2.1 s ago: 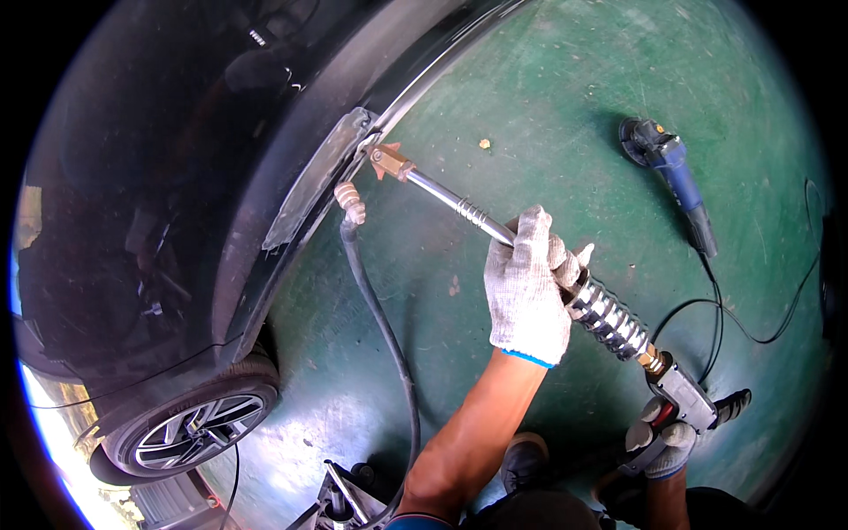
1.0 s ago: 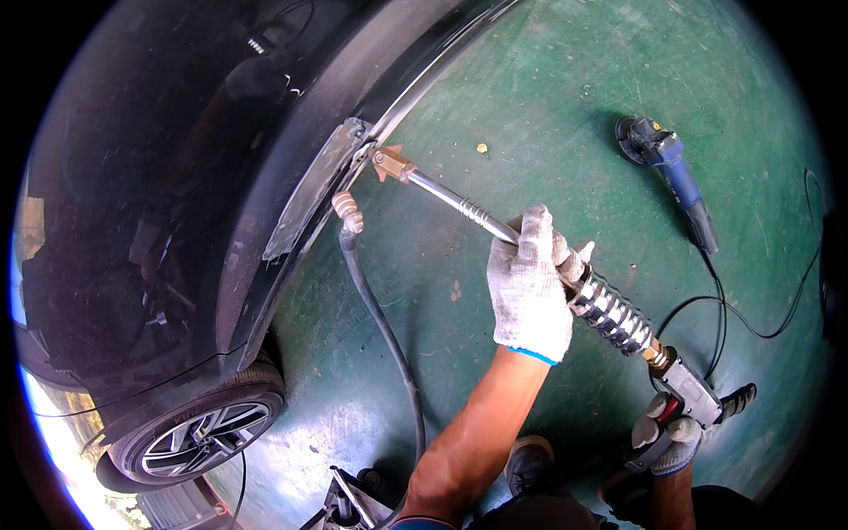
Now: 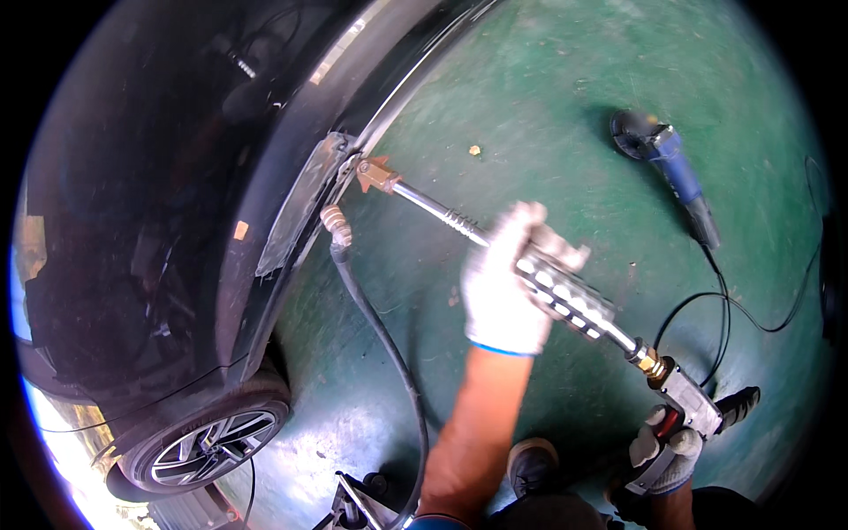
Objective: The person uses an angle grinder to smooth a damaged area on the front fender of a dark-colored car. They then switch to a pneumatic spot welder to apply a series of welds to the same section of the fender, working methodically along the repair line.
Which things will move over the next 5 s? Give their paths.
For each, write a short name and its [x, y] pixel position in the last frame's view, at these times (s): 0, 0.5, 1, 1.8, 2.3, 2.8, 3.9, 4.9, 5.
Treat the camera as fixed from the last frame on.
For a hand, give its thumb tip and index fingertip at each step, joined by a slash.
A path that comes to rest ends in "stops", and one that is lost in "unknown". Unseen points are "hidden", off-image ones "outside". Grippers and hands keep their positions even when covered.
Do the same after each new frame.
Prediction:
spot welder gun with chrome slide hammer: [554, 285] [572, 324] [557, 283] [550, 279] [551, 283] [558, 284] [551, 279] stops
left hand: [511, 210]/[536, 216] [562, 285]/[572, 285] [583, 264]/[591, 262] [576, 254]/[583, 250] [491, 199]/[511, 203] [587, 261]/[594, 257] [576, 254]/[585, 249] stops

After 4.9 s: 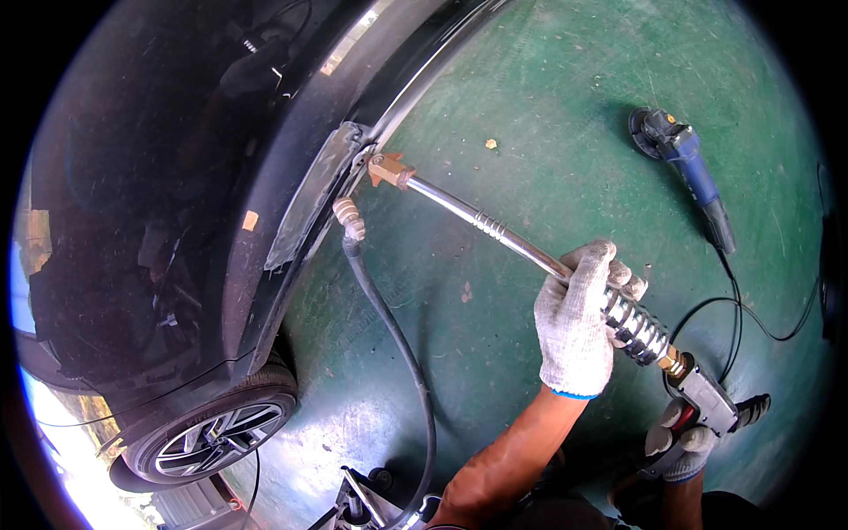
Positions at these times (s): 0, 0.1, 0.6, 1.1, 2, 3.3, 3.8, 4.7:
left hand: [601, 256]/[605, 250] [601, 256]/[606, 250] [563, 224]/[579, 228] [567, 237]/[589, 242] [381, 135]/[412, 148] [407, 137]/[407, 153] [407, 138]/[407, 153] [519, 210]/[537, 209]
right hand: [689, 436]/[673, 418] [690, 435]/[673, 418] [687, 442]/[670, 404] [689, 444]/[670, 411] [693, 434]/[676, 409] [700, 425]/[680, 406] [700, 425]/[679, 406] [695, 427]/[674, 400]

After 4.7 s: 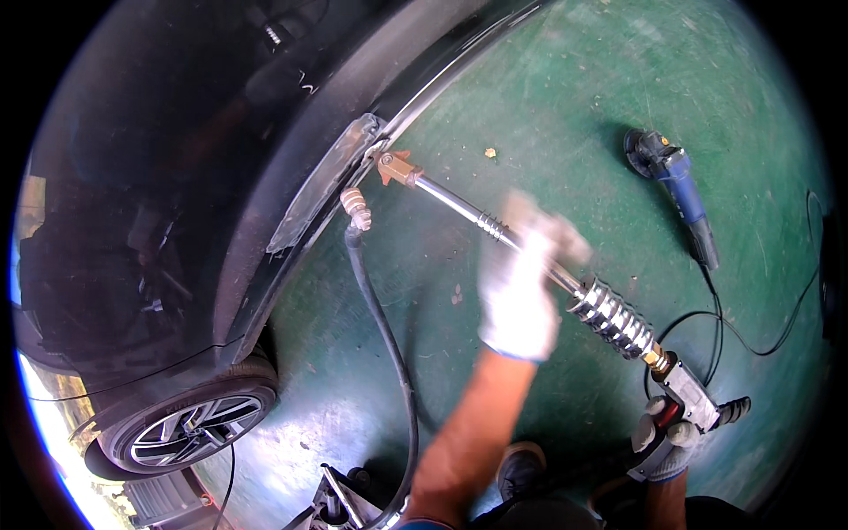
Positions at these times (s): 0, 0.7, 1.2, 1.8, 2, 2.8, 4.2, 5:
left hand: [519, 213]/[534, 213] [525, 222]/[541, 221] [392, 131]/[402, 150] [405, 139]/[400, 153] [405, 139]/[399, 152] [591, 260]/[598, 257] [391, 151]/[397, 171] [402, 137]/[403, 164]

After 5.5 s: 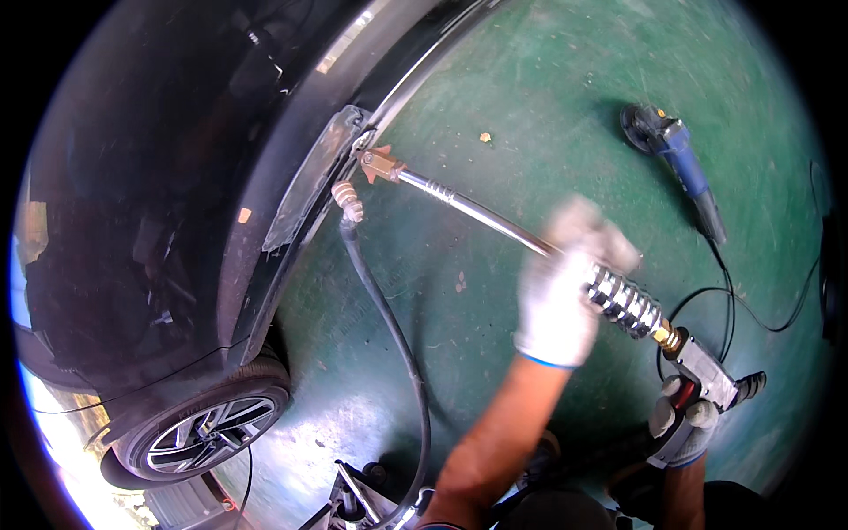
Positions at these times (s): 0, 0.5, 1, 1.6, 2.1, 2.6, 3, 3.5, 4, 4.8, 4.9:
left hand: [554, 218]/[562, 204] [558, 231]/[580, 230] [375, 131]/[390, 153] [394, 134]/[392, 163] [386, 132]/[391, 150] [389, 133]/[387, 151] [427, 148]/[440, 157] [528, 211]/[549, 215] [358, 132]/[380, 150] [402, 151]/[395, 176] [406, 139]/[398, 160]
right hand: [695, 410]/[675, 385] [700, 408]/[676, 385] [698, 416]/[679, 393] [702, 404]/[683, 386] [701, 403]/[680, 387] [706, 398]/[682, 380] [708, 400]/[680, 373] [704, 398]/[678, 382] [697, 413]/[673, 387] [701, 392]/[678, 380] [700, 390]/[675, 378]

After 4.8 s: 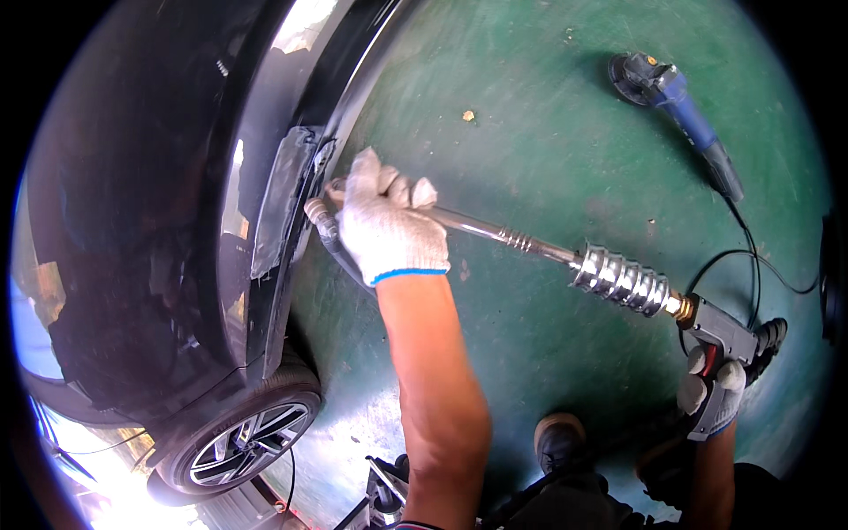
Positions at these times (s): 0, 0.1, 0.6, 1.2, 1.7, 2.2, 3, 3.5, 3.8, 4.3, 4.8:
spot welder gun with chrome slide hammer: [550, 252] [548, 243] [544, 226] [544, 226] [543, 223] [543, 224] [542, 219] [552, 214] [550, 214] [543, 217] [545, 219]
left hand: [367, 154]/[362, 183] [367, 142]/[362, 166] [367, 126]/[369, 151] [365, 126]/[365, 141] [366, 123]/[366, 138] [368, 125]/[369, 147] [364, 125]/[374, 136] [484, 157]/[510, 165] [484, 161]/[505, 160] [348, 117]/[362, 125] [359, 125]/[358, 140]
right hand: [725, 372]/[700, 358] [723, 370]/[697, 357] [722, 371]/[695, 356] [721, 370]/[695, 356] [722, 369]/[696, 358] [724, 368]/[697, 357] [735, 363]/[706, 340] [745, 370]/[714, 341] [746, 358]/[717, 333] [736, 376]/[710, 352] [727, 378]/[706, 353]

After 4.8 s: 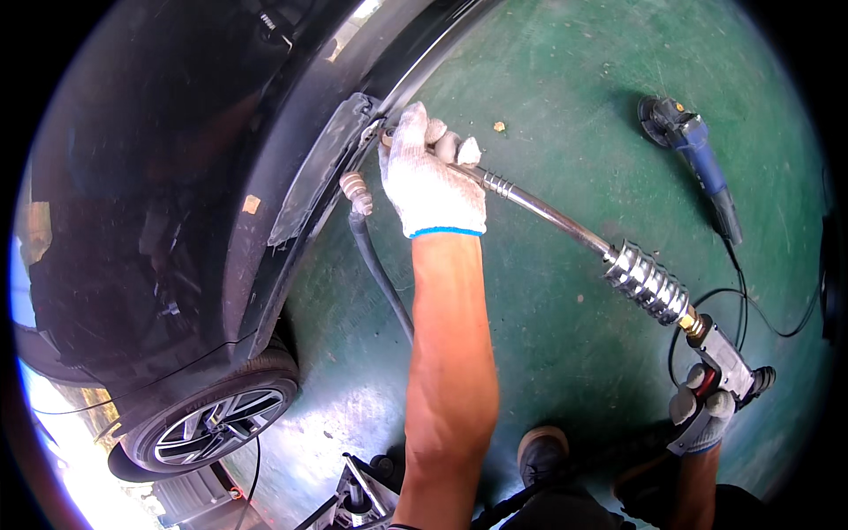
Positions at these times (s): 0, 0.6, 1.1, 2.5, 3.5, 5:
spot welder gun with chrome slide hammer: [579, 232] [578, 232] [577, 236] [599, 256] [589, 240] [585, 244]
left hand: [417, 110]/[411, 124] [413, 110]/[411, 123] [404, 112]/[413, 126] [622, 241]/[635, 244] [617, 228]/[631, 230] [614, 223]/[627, 227]

